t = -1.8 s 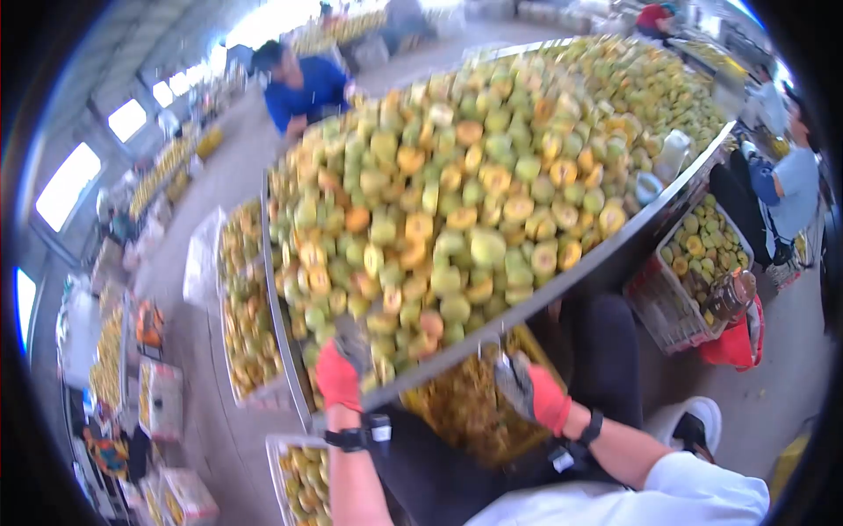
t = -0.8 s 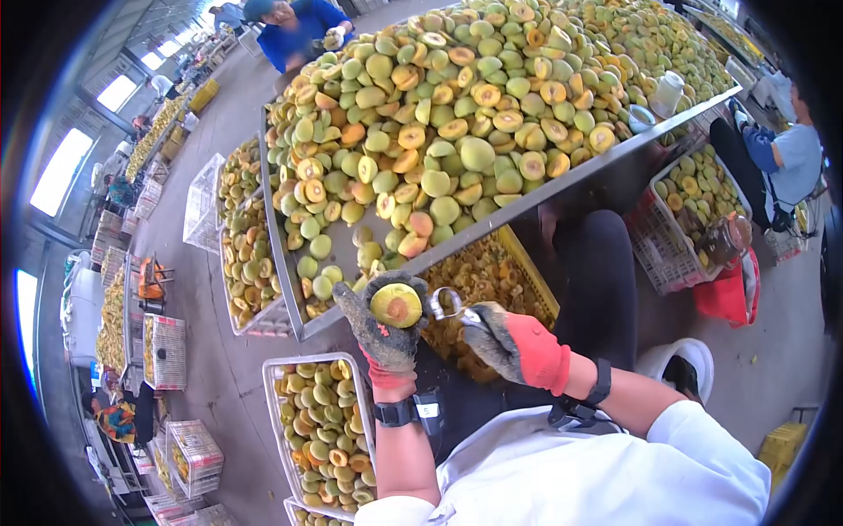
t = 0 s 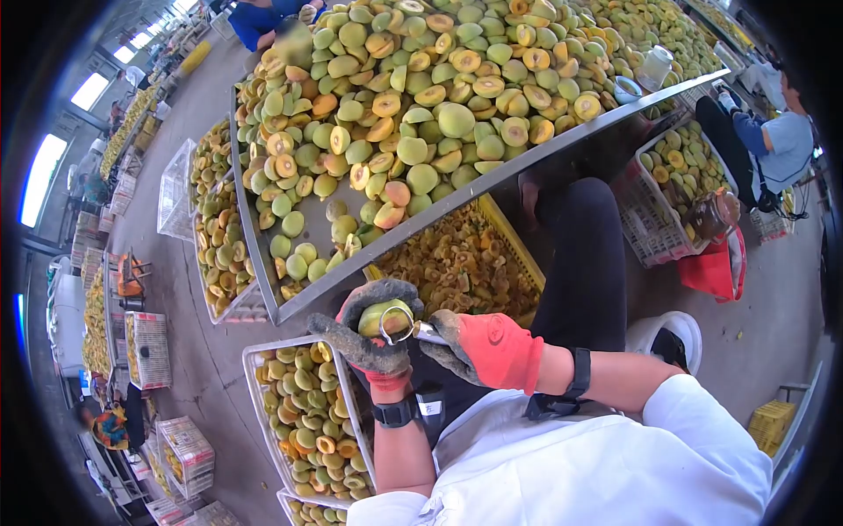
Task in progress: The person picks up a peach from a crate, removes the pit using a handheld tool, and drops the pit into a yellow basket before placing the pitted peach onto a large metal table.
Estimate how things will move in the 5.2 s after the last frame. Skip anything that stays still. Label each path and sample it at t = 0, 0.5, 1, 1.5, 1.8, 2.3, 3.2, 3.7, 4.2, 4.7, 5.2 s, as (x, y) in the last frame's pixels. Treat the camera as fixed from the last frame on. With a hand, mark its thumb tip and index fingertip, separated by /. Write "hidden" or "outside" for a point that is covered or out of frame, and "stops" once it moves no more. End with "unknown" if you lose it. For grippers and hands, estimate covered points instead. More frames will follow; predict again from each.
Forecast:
metal loop pitting tool: (416, 329) (431, 324) (436, 322) (435, 323) (432, 320) (432, 322) (424, 319) (413, 314) (412, 318) (421, 320) (423, 326)
green peach half: (386, 320) (402, 310) (405, 304) (408, 298) (407, 292) (411, 293) (414, 296) (408, 296) (399, 297) (409, 301) (410, 302)
left hand: (317, 328)/(390, 291) (337, 304)/(406, 281) (354, 304)/(404, 278) (373, 277)/(408, 276) (357, 287)/(408, 270) (370, 260)/(419, 274) (381, 245)/(420, 282) (379, 250)/(416, 282) (353, 259)/(401, 277) (366, 276)/(419, 282) (372, 259)/(420, 285)
right hand: (443, 353)/(444, 338) (440, 350)/(439, 340) (449, 335)/(438, 342) (450, 313)/(433, 342) (447, 310)/(435, 352) (444, 315)/(432, 346) (430, 334)/(426, 348) (433, 315)/(422, 323) (433, 329)/(417, 324) (435, 325)/(430, 336) (430, 351)/(421, 337)

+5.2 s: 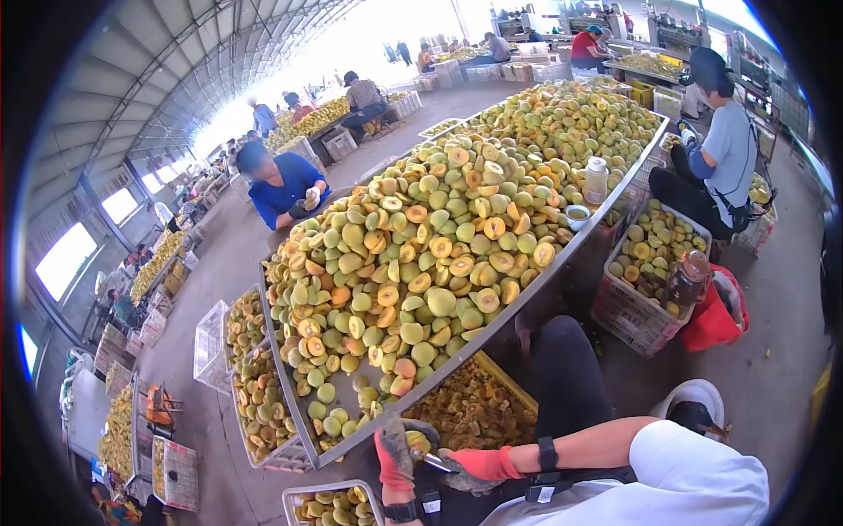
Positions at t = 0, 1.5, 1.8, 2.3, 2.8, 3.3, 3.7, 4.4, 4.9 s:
metal loop pitting tool: (432, 460) (452, 441) (455, 437) (464, 431) (444, 411) (442, 436) (446, 432) (485, 418) (481, 423)
green peach half: (416, 443) (436, 422) (441, 415) (387, 418) (415, 434) (417, 442) (429, 441) (376, 461) outside
left hand: (386, 416)/(423, 431) (401, 404)/(433, 411) (405, 396)/(436, 396) (355, 416)/(378, 401) (415, 435)/(410, 422) (417, 443)/(413, 432) (428, 439)/(423, 435) (375, 460)/(365, 454) outside
right hand: (438, 477)/(432, 469) (459, 464)/(450, 459) (461, 454)/(453, 450) (477, 435)/(470, 447) (449, 431)/(450, 431) (461, 448)/(459, 443) (470, 442)/(468, 436) (488, 411)/(484, 427) (485, 414)/(482, 431)

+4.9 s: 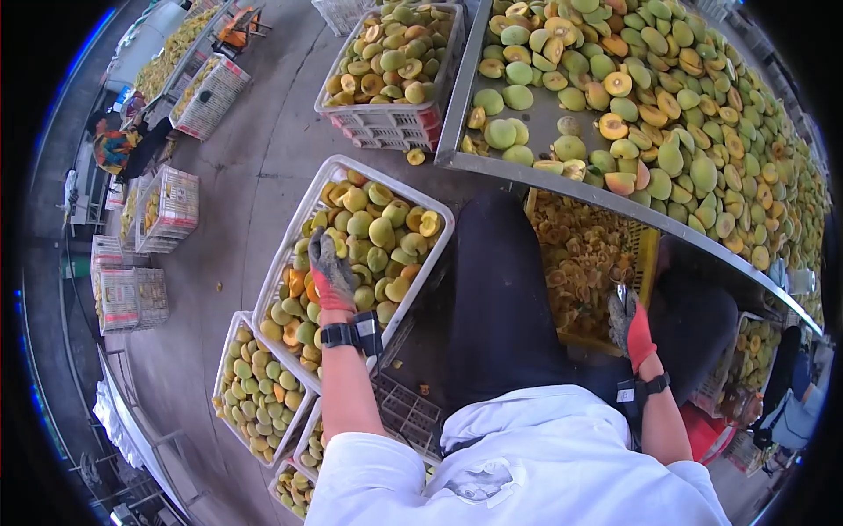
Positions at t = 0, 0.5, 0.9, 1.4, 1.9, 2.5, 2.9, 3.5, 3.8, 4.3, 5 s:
metal loop pitting tool: (620, 292) (617, 299) (611, 295) (618, 292) (633, 263) (626, 289) (623, 316) (624, 317) (645, 321) (632, 312) (649, 301)
yellow-green peach half: (518, 96) (518, 96) (518, 96) (539, 117) (572, 154) (622, 264) (624, 276) (631, 281) (624, 252) (634, 265) hidden
left hand: (337, 238)/(330, 228) (330, 178)/(313, 176) (333, 174)/(329, 168) (527, 95)/(513, 84) (582, 156)/(582, 146) (608, 225)/(633, 243) (614, 262)/(630, 252) (647, 243)/(643, 280) (625, 215)/(641, 244) (638, 229)/(645, 248) (307, 214)/(314, 211)
right hand: (632, 291)/(613, 299) (635, 304)/(620, 303) (627, 299)/(613, 299) (633, 294)/(618, 291) (639, 284)/(633, 275) (627, 324)/(614, 309) (613, 344)/(608, 333) (627, 332)/(599, 344) (642, 358)/(628, 353) (632, 330)/(623, 322) (638, 322)/(640, 326)

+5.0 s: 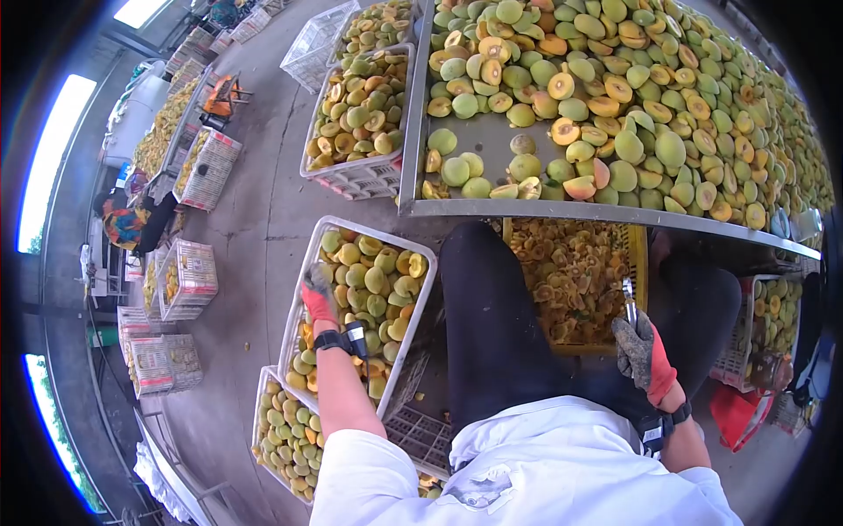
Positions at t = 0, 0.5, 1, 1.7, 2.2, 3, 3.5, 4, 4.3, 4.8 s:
metal loop pitting tool: (628, 300) (613, 293) (638, 294) (633, 293) (638, 275) (629, 280) (655, 280) (605, 297) (596, 301) (593, 319)
orange-fleshed peach half: (561, 85) (561, 85) (561, 85) (589, 256) (623, 295) (610, 294) (595, 275) (609, 285) (608, 285) (608, 292)
left hand: (308, 274)/(315, 270) (453, 137)/(446, 114) (547, 120)/(547, 78) (578, 215)/(587, 206) (635, 282)/(632, 263) (604, 261)/(620, 277) (569, 234)/(603, 244) (580, 238)/(616, 256) (578, 244)/(613, 262) (572, 254)/(608, 267)
right hand: (620, 323)/(624, 326) (604, 318)/(610, 322) (628, 316)/(629, 317) (625, 331)/(628, 314) (630, 306)/(636, 291) (619, 313)/(623, 293) (657, 303)/(649, 298) (618, 326)/(619, 315) (604, 330)/(604, 319) (606, 325)/(583, 344)

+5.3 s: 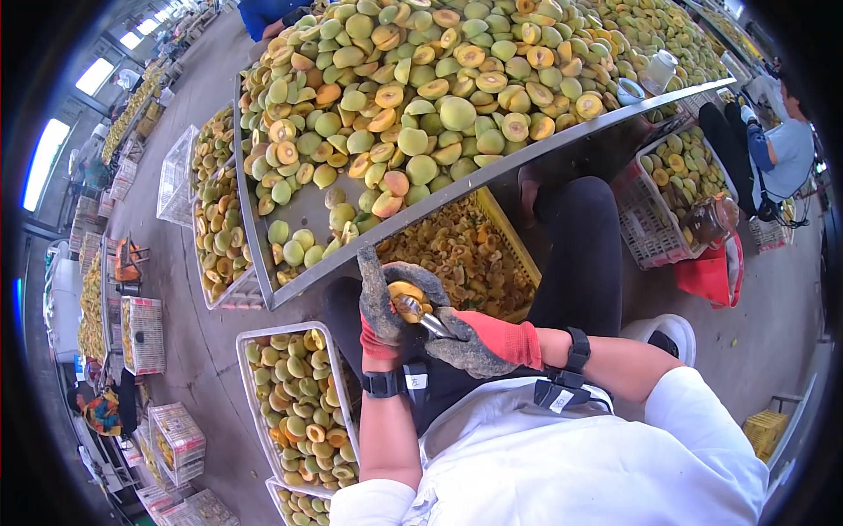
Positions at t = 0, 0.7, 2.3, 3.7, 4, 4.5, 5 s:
metal loop pitting tool: (427, 320) (462, 295) (498, 261) (475, 259) (444, 249) (424, 288) (430, 309)
orange-fleshed peach half: (408, 300) (369, 270) (254, 390) hidden hidden hidden hidden
orange-fleshed peach half: (358, 166) (358, 166) (358, 166) (338, 168) (359, 234) (398, 281) (401, 285)
left hand: (367, 268)/(418, 276) (328, 269)/(357, 247) (245, 391)/(243, 381) (342, 163)/(329, 159) (321, 212)/(366, 209) (335, 252)/(402, 252) (371, 283)/(396, 252)
right hand: (435, 326)/(433, 352) (474, 316)/(475, 316) (505, 252)/(491, 260) (480, 252)/(469, 266) (473, 253)/(458, 269) (453, 307)/(451, 296) (444, 311)/(433, 345)

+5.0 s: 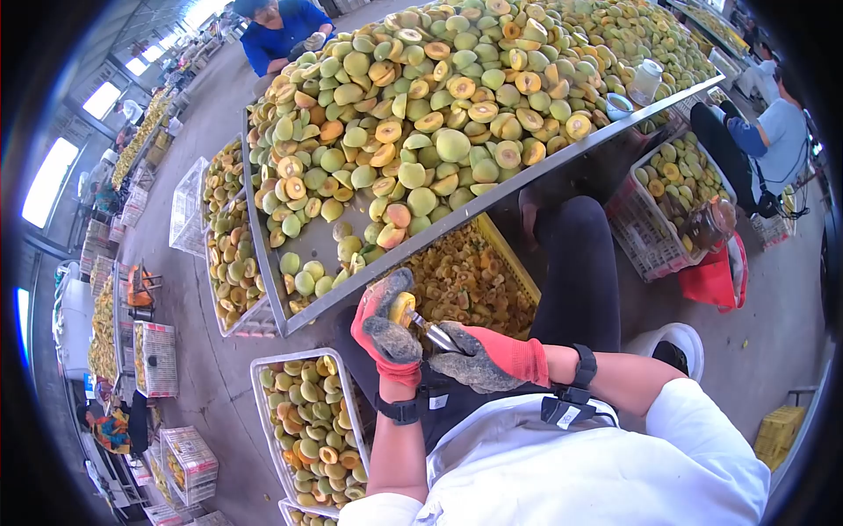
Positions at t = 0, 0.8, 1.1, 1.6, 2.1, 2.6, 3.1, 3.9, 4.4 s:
metal loop pitting tool: (431, 331) (423, 340) (424, 337) (426, 333) (440, 297) (441, 293) (492, 274) (480, 298) (475, 295)
orange-fleshed peach half: (402, 310) (405, 322) (407, 319) (410, 313) (384, 283) (411, 304) (402, 318) hidden hidden
left hand: (373, 309)/(397, 280) (367, 288)/(417, 299) (377, 283)/(421, 301) (371, 283)/(421, 296) (358, 283)/(374, 268) (409, 304)/(407, 296) (403, 318)/(391, 313) (282, 414)/(260, 419) (367, 209)/(359, 201)
right hand: (444, 333)/(434, 364) (431, 372)/(430, 367) (432, 333)/(431, 365) (439, 360)/(437, 361) (462, 309)/(450, 319) (454, 316)/(454, 309) (505, 280)/(505, 285) (486, 288)/(479, 296) (484, 287)/(471, 295)

